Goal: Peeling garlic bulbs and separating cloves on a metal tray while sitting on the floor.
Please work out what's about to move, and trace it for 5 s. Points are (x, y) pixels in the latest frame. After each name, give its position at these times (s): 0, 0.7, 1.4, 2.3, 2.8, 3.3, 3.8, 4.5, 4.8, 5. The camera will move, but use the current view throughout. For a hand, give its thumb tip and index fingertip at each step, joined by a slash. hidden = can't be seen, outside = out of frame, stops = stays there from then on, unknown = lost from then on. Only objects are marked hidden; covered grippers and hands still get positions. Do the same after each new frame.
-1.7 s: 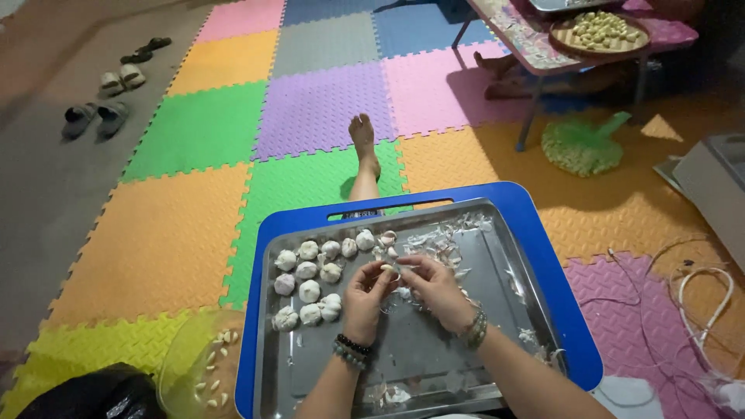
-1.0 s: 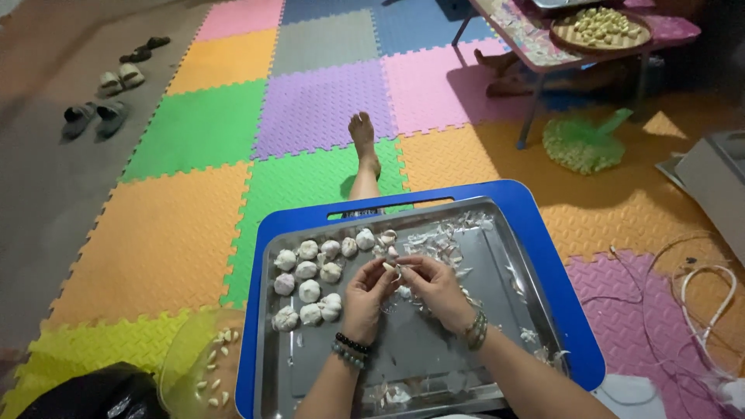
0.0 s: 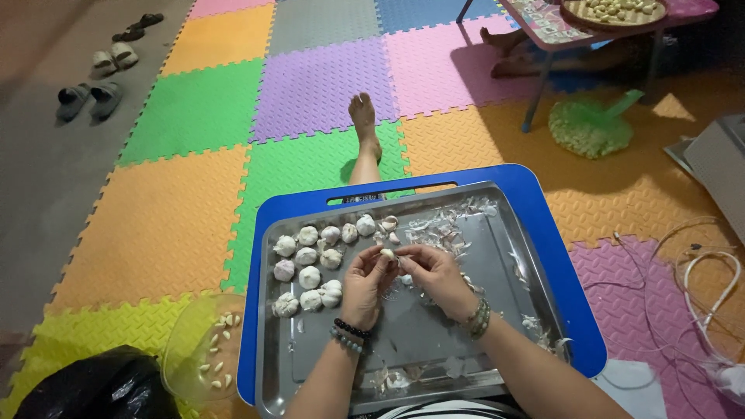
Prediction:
left hand: (386, 255)/(381, 247) (395, 262)/(388, 252) (394, 263)/(388, 255) (398, 263)/(391, 255) (395, 261)/(384, 249) (389, 260)/(386, 251) (393, 263)/(389, 253) stops

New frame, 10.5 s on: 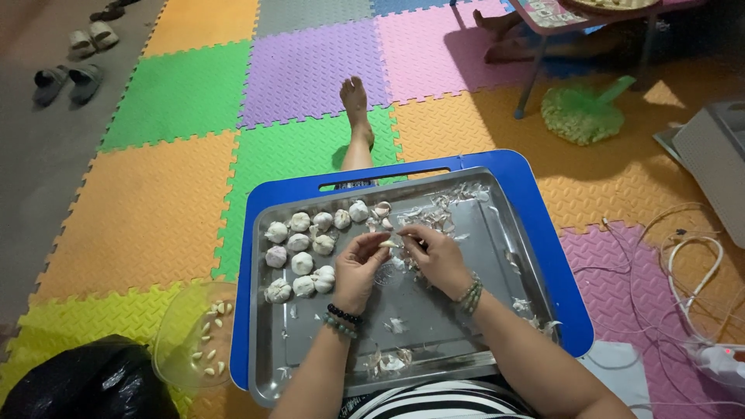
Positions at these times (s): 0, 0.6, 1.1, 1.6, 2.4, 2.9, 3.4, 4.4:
left hand: (389, 247)/(382, 233) (386, 247)/(380, 232) (386, 248)/(378, 231) (388, 249)/(377, 230) (387, 249)/(370, 224) (387, 252)/(371, 223) (388, 253)/(371, 223) (385, 244)/(362, 220)
right hand: (406, 240)/(400, 234) (401, 244)/(395, 239) (403, 242)/(397, 232) (401, 247)/(394, 239) (398, 248)/(391, 241) (397, 254)/(387, 243) (398, 246)/(390, 240) (398, 245)/(389, 234)

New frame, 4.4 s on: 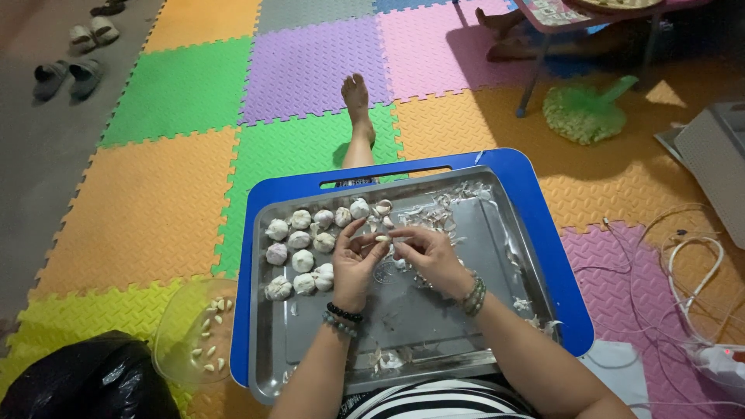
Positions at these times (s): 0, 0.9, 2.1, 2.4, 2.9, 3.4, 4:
garlic clove: (382, 239) (318, 218) hidden hidden hidden hidden hidden
garlic clove: hidden hidden (381, 223) (383, 223) (386, 235) (391, 239) (393, 242)
left hand: (386, 243)/(362, 218) (321, 220)/(308, 205) (383, 225)/(376, 226) (384, 230)/(381, 227) (392, 239)/(387, 230) (394, 243)/(388, 238) (395, 247)/(391, 242)
right hand: (399, 244)/(390, 233) (420, 228)/(411, 214) (437, 221)/(433, 209) (428, 226)/(424, 222) (413, 235)/(408, 227) (402, 246)/(395, 236) (404, 247)/(396, 241)

